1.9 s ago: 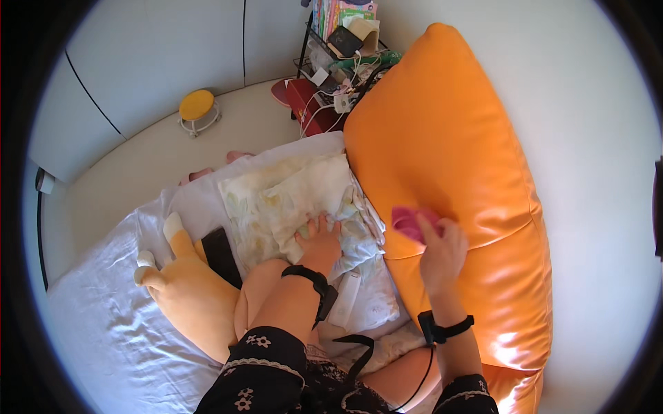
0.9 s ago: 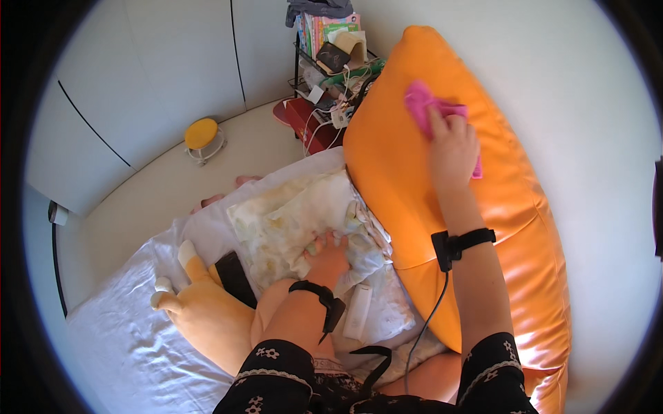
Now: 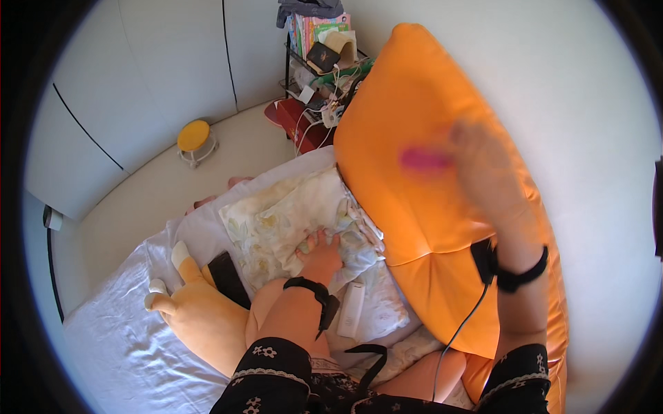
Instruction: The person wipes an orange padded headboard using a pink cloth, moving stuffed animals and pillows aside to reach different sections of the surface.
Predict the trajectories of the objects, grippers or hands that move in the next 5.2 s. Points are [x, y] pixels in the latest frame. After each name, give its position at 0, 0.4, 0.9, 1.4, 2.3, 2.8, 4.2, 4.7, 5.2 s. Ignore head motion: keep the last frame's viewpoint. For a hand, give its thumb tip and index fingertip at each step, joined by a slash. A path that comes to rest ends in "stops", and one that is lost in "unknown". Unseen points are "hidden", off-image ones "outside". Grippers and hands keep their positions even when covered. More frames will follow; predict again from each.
pink cloth: [430, 159] [405, 86] [420, 251] [478, 350] [538, 361] [519, 251] [545, 313] [532, 270] [520, 232]
left hand: [340, 266]/[335, 235] [341, 263]/[338, 237] [340, 261]/[338, 235] [346, 264]/[338, 231] [513, 244]/[527, 221] [497, 242]/[508, 218] [503, 256]/[511, 228] [493, 142]/[501, 124] [471, 141]/[472, 122]
right hand: [461, 156]/[444, 144] [396, 103]/[390, 90] [411, 266]/[413, 260] [471, 353]/[468, 351] [543, 370]/[545, 360] [517, 265]/[518, 256] [557, 306]/[552, 309] [533, 261]/[531, 262] [519, 212]/[517, 216]

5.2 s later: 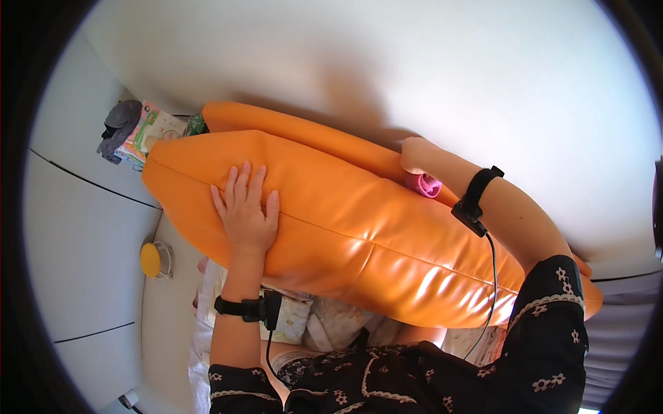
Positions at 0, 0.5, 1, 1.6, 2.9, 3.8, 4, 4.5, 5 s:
pink cloth: [423, 182] [380, 131] [391, 162] [245, 115] [553, 258] [529, 298] [542, 304] [549, 282] [568, 292]
left hand: [272, 193]/[261, 169] [273, 198]/[264, 177] [273, 202]/[264, 181] [282, 194]/[272, 175] [266, 185]/[258, 170] [523, 303]/[539, 285] [515, 296]/[531, 280] [514, 290]/[522, 278] [512, 290]/[517, 276]
right hand: [409, 163]/[410, 166] [385, 127]/[382, 109] [387, 153]/[390, 153] [232, 111]/[236, 110] [562, 241]/[552, 241] [512, 306]/[522, 295] [533, 314]/[537, 309] [536, 295]/[545, 286] [566, 299]/[573, 289]

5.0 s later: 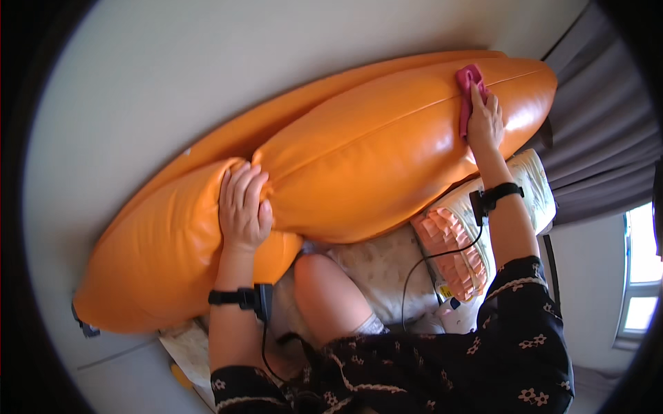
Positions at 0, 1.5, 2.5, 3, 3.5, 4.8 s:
pink cloth: [470, 93] [468, 106] [415, 62] [318, 82] [468, 58] [454, 66]
left hand: [266, 198]/[264, 174] [272, 207]/[269, 187] [281, 202]/[278, 179] [307, 115]/[306, 82] [352, 101]/[357, 81] [351, 107]/[355, 86]
right hand: [479, 103]/[474, 82] [478, 120]/[470, 93] [415, 76]/[407, 63] [334, 102]/[325, 85] [461, 68]/[462, 63] [458, 74]/[455, 75]

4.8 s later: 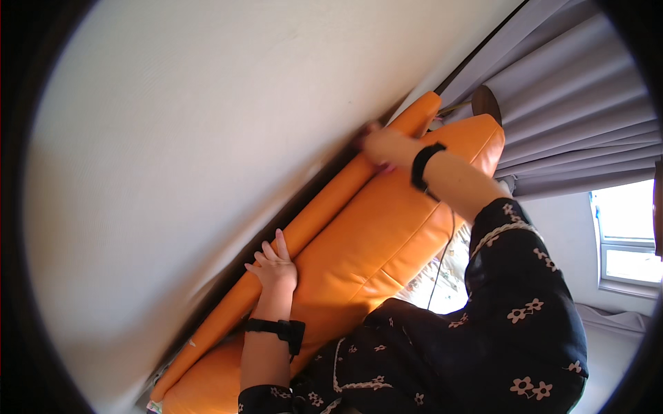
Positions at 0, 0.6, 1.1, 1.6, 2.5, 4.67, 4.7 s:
pink cloth: [373, 145] [373, 162] [407, 122] [334, 180] [337, 170] [316, 314] [297, 330]
left hand: [281, 263]/[276, 231] [290, 254]/[284, 224] [302, 262]/[290, 222] [302, 254]/[293, 219] [232, 319]/[214, 305] [268, 342]/[252, 340] [263, 340]/[248, 337]
right hand: [378, 158]/[375, 156] [374, 157]/[362, 147] [409, 129]/[400, 107] [345, 204]/[327, 187] [331, 191]/[327, 172] [330, 317]/[325, 313] [311, 332]/[304, 330]

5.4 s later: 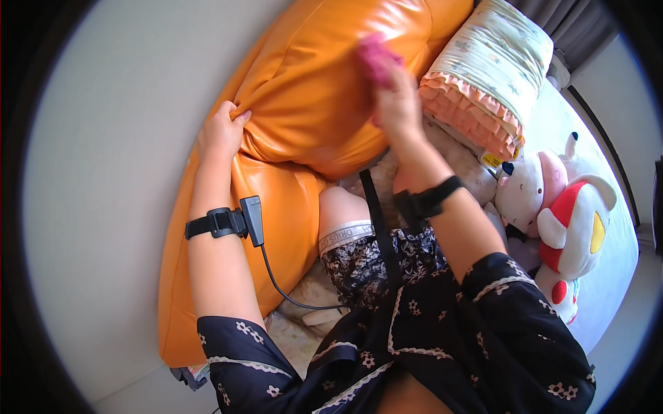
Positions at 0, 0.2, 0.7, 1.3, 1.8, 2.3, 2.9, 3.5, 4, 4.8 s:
pink cloth: [378, 67] [311, 151] [416, 155] [427, 119] [393, 45] [377, 65] outside outside outside outside
left hand: [250, 109]/[235, 110] [249, 115]/[234, 114] [263, 116]/[238, 108] [339, 40]/[310, 14] [333, 39]/[315, 18] [333, 41]/[318, 16] [342, 60]/[322, 29] [350, 64]/[321, 30] [357, 66]/[324, 33] [348, 12]/[319, 10]
right hand: [384, 89]/[378, 67] [330, 163]/[313, 152] [415, 145]/[412, 128] [426, 98]/[423, 92] [391, 60]/[394, 41] [388, 82]/[383, 60] outside outside outside outside

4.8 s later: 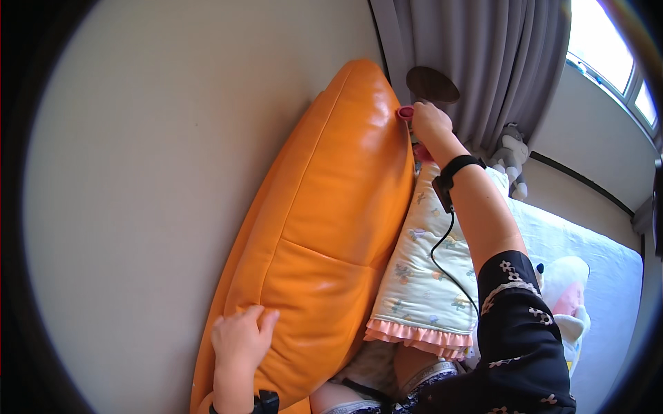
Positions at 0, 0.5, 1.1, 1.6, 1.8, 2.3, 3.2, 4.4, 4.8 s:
pink cloth: [412, 126] [397, 140] [394, 142] [393, 141] [392, 142] [394, 140] [385, 133] [384, 109] [359, 189]
left hand: [282, 316]/[257, 297] [341, 222]/[292, 192] [341, 223]/[293, 194] unknown
right hand: [416, 121]/[415, 112] [375, 113]/[376, 96] [374, 116]/[375, 99] [374, 115]/[374, 99] [373, 116]/[375, 102] [374, 115]/[374, 101] [373, 102]/[380, 104] [380, 100]/[377, 82] [358, 214]/[351, 213]

